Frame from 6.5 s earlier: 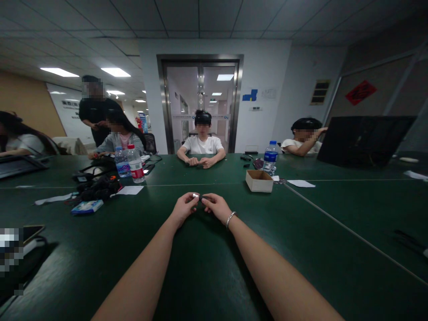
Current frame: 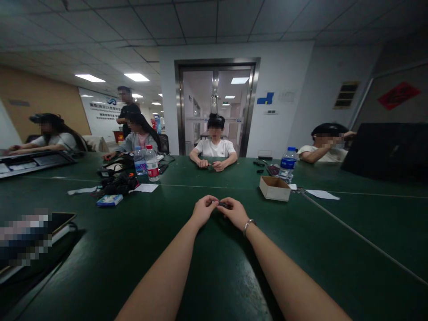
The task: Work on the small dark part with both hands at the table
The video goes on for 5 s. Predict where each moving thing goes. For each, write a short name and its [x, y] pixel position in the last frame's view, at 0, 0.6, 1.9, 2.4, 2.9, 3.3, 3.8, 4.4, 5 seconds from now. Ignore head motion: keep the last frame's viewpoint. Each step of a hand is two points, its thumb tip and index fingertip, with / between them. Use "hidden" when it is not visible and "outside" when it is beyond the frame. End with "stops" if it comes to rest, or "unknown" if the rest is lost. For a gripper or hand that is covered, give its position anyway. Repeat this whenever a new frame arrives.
right hand: [218, 207]/[219, 204] [222, 202]/[222, 199] [224, 200]/[224, 200] [223, 202]/[223, 200] stops

